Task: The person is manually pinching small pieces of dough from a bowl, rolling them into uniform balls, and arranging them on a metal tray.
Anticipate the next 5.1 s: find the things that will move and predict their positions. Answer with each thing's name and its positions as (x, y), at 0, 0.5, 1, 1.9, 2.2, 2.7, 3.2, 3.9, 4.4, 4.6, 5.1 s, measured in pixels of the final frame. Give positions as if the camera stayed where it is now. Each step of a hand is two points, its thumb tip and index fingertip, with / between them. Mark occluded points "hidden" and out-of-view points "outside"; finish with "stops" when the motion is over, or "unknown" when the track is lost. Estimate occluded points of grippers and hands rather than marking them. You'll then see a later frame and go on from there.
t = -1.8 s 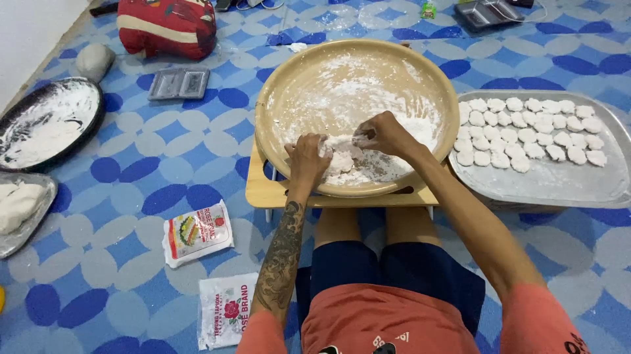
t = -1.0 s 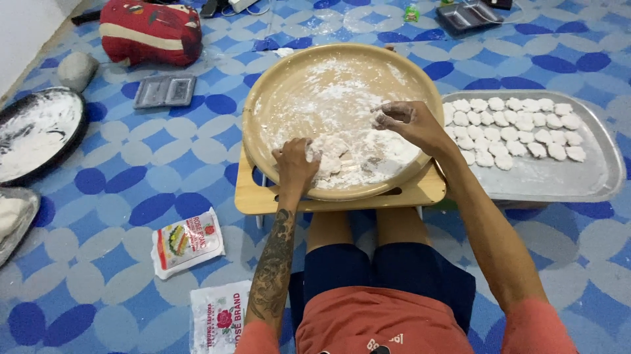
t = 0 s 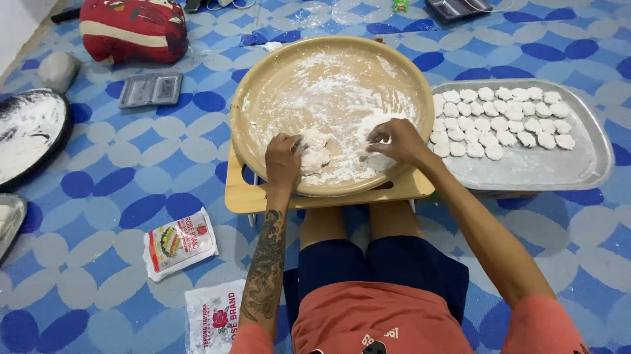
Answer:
large dough lump: (313, 152) (312, 151) (298, 152) stops
small dough piece: (373, 146) (383, 151) (380, 156) (374, 161) (367, 164) (367, 161) (364, 160) (361, 162) (361, 162) (361, 163) (357, 159)
left hand: (303, 147)/(301, 143) (297, 145)/(294, 134) (340, 158)/(341, 146) (353, 158)/(357, 146) (354, 175)/(358, 168) (352, 168)/(359, 157) (355, 165)/(355, 157) (354, 171)/(355, 165) (347, 176)/(350, 165) (347, 170)/(351, 162) (346, 170)/(350, 158)
right hand: (369, 153)/(371, 142) (379, 157)/(383, 149) (383, 157)/(381, 151) (378, 161)/(378, 159) (377, 155)/(376, 154) (380, 149)/(377, 150) (375, 168)/(374, 156) (367, 158)/(370, 155) (374, 159)/(370, 157) (375, 164)/(371, 159) (369, 163)/(369, 158)

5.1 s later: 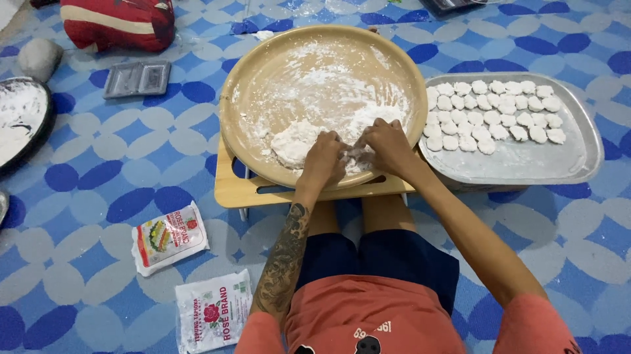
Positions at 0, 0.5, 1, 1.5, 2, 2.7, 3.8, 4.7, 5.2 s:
small dough piece: (352, 152) (349, 142) (346, 130) (349, 137) (346, 137) (361, 142) (347, 133) stops
left hand: (341, 163)/(345, 151) (341, 151)/(344, 140) (343, 138)/(340, 131) (340, 140)/(342, 137) (341, 140)/(340, 136) (340, 140)/(333, 135) (343, 141)/(341, 137) (344, 140)/(341, 135) (350, 141)/(341, 131)
right hand: (364, 156)/(364, 151) (359, 148)/(359, 139) (349, 135)/(351, 125) (352, 138)/(355, 131) (350, 150)/(352, 132) (358, 147)/(361, 134) (349, 135)/(353, 131) stops

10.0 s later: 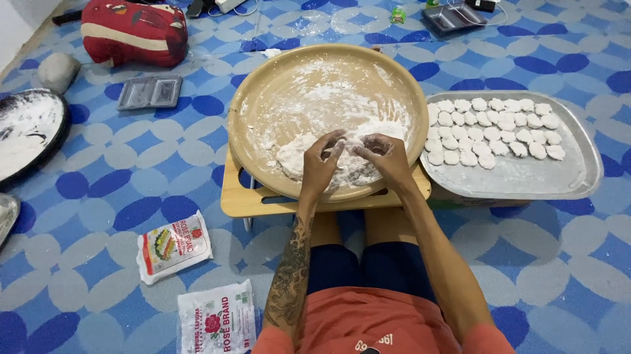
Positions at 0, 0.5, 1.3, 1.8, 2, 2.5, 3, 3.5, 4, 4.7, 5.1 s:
left hand: (344, 143)/(344, 133) (349, 150)/(345, 144) (348, 150)/(347, 146) (351, 153)/(346, 146) (349, 152)/(346, 146) (346, 150)/(343, 139) (349, 149)/(342, 130) (348, 149)/(343, 135) (350, 150)/(349, 139) (350, 151)/(347, 139) (351, 153)/(343, 134)

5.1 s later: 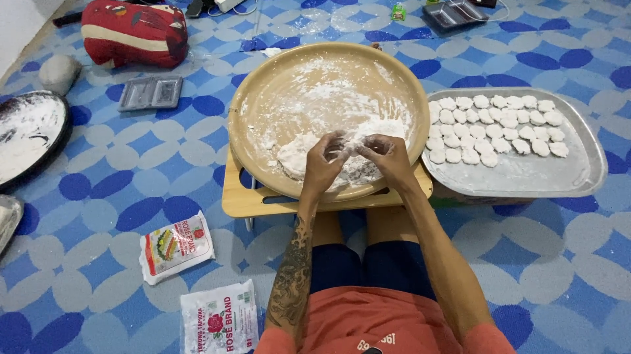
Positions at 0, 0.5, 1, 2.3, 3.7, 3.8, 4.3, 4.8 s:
small dough piece: (352, 144) (350, 144) (352, 143) (347, 143) (348, 141) (349, 143) (354, 141) (454, 140)
left hand: (352, 152)/(343, 133) (353, 152)/(346, 137) (351, 153)/(341, 132) (351, 151)/(343, 133) (348, 147)/(340, 129) (349, 149)/(342, 134) (350, 147)/(345, 135) (447, 149)/(444, 143)
right hand: (356, 150)/(360, 144) (356, 147)/(358, 145) (355, 146)/(359, 148) (353, 148)/(357, 143) (350, 155)/(358, 146) (350, 155)/(359, 145) (357, 146)/(362, 137) (463, 145)/(467, 139)

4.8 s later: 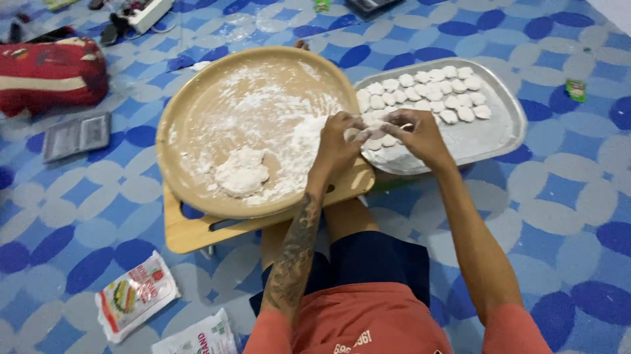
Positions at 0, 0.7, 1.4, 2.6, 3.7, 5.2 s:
large dough lump: (242, 171) (242, 171) (242, 171) (230, 178) (240, 183) (246, 174)
small dough piece: (375, 124) (422, 129) (434, 130) stops
small dough piece: hidden hidden hidden (198, 158) (225, 167) (238, 145)
left hand: (369, 135)/(366, 130) (398, 132)/(402, 122) (284, 149)/(280, 131) (199, 168)/(188, 156) (218, 186)/(212, 169) (227, 189)/(219, 172)
right hand: (381, 128)/(384, 121) (425, 126)/(427, 117) (323, 142)/(320, 134) (203, 158)/(202, 154) (240, 163)/(234, 158) (239, 152)/(237, 146)

